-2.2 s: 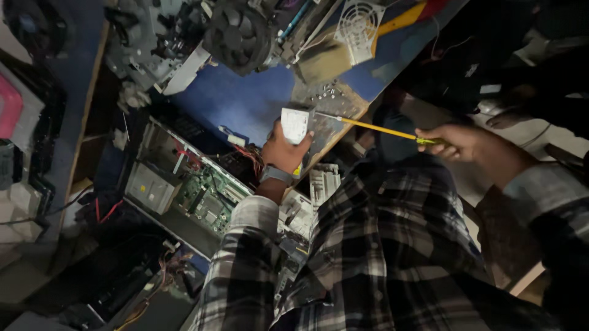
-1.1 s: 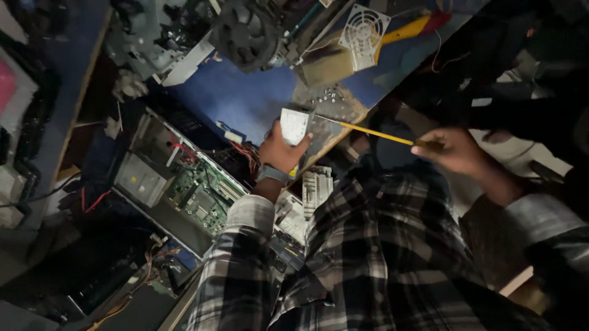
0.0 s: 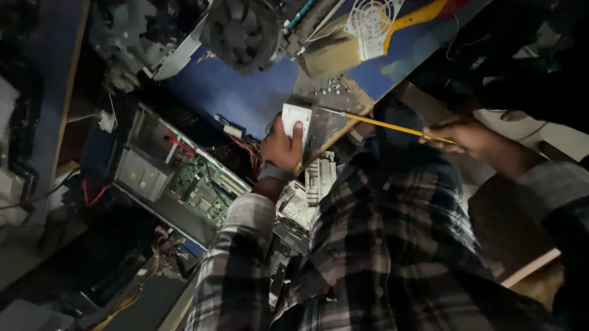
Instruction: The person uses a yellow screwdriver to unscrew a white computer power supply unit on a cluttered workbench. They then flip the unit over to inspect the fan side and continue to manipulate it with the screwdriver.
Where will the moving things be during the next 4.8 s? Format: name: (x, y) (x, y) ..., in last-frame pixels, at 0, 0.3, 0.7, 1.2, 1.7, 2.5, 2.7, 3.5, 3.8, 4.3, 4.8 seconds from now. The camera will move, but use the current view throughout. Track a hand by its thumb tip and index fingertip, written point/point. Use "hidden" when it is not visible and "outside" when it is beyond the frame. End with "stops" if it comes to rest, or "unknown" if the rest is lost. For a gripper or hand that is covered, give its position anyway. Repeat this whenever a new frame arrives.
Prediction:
yellow screwdriver: (391, 127) (389, 115) (421, 113) (373, 146) (325, 173) (302, 201) (301, 199) (294, 151) (292, 140) (283, 147) (290, 130)
white power supply unit: (295, 131) (297, 119) (300, 111) (296, 124) (296, 124) (296, 124) (297, 126) (309, 130) (315, 128) (306, 123) (307, 118)
left hand: (299, 127)/(288, 116) (300, 109)/(284, 101) (289, 108)/(274, 90) (352, 162)/(355, 140) (327, 171)/(331, 162) (310, 205)/(309, 196) (309, 202)/(306, 194) (299, 161)/(289, 145) (298, 146)/(289, 133) (296, 149)/(280, 142) (320, 144)/(284, 132)
right hand: (427, 132)/(425, 143) (427, 121)/(422, 132) (452, 151)/(450, 144) (418, 170)/(412, 160) (378, 182)/(361, 162) (305, 114)/(282, 112) (318, 119)/(289, 113) (315, 137)/(304, 127) (307, 122)/(306, 119) (322, 96)/(304, 78) (410, 43)/(413, 22)

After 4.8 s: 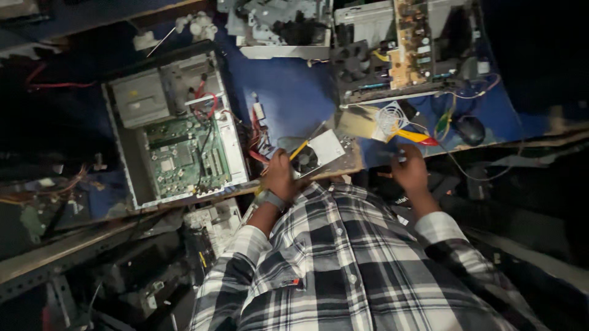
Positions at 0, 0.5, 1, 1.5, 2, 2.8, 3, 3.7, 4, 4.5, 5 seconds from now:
yellow screwdriver: (292, 155) (288, 155) (281, 170) (318, 168) (331, 169) (317, 158) (288, 155) (289, 159) (292, 155) stops
white power supply unit: (312, 154) (310, 155) (308, 152) (311, 153) (311, 153) (311, 153) (314, 151) (321, 151) stops
white fan grille: (390, 120) (389, 118) (385, 128) (370, 164) (359, 163) (337, 169) (323, 155) (306, 162) (310, 157) stops
left hand: (304, 180)/(288, 153) (296, 176)/(284, 151) (296, 176)/(284, 172) (332, 168)/(329, 160) (342, 171)/(339, 159) (318, 163)/(316, 155) (299, 157)/(298, 162) (306, 168)/(302, 166) (307, 164)/(301, 163) (302, 162)/(298, 162) (303, 160)/(296, 158)
right hand: (392, 155)/(398, 145) (379, 139)/(407, 115) (381, 147)/(400, 129) (395, 160)/(365, 168) (376, 159)/(367, 168) (358, 157)/(356, 164) (356, 158)/(338, 149) (335, 169)/(317, 150) (328, 161)/(327, 141) (325, 160)/(326, 146) (327, 157)/(328, 146)

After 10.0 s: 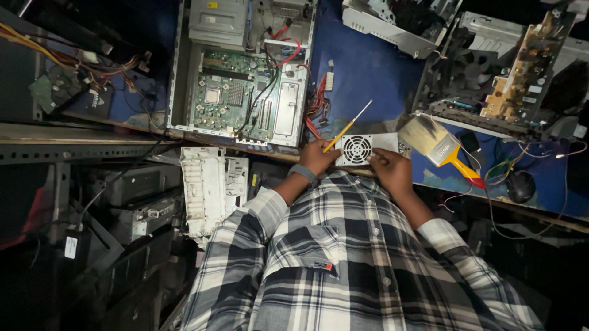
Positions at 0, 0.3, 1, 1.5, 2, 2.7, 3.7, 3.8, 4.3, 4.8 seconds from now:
right hand: (369, 158)/(376, 149) (369, 158)/(375, 150) (366, 160)/(374, 150) (374, 148)/(365, 138) (372, 147)/(365, 139) (373, 146)/(367, 137) (371, 152)/(373, 143) stops

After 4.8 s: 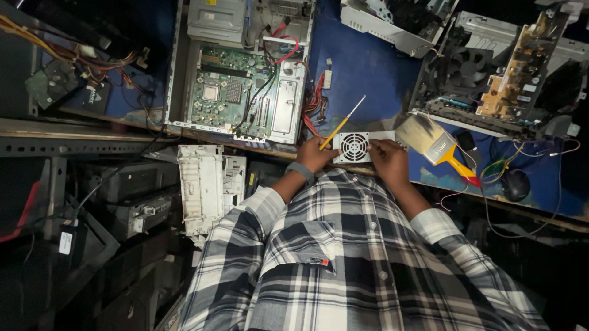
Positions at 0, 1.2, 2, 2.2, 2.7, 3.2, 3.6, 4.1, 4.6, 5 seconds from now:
right hand: (369, 148)/(372, 141) (370, 149)/(371, 141) (369, 148)/(370, 141) (369, 147)/(371, 141) (369, 148)/(370, 140) (368, 147)/(370, 139) (365, 150)/(366, 136) (364, 141)/(357, 128) (366, 150)/(371, 141) (368, 149)/(372, 141)

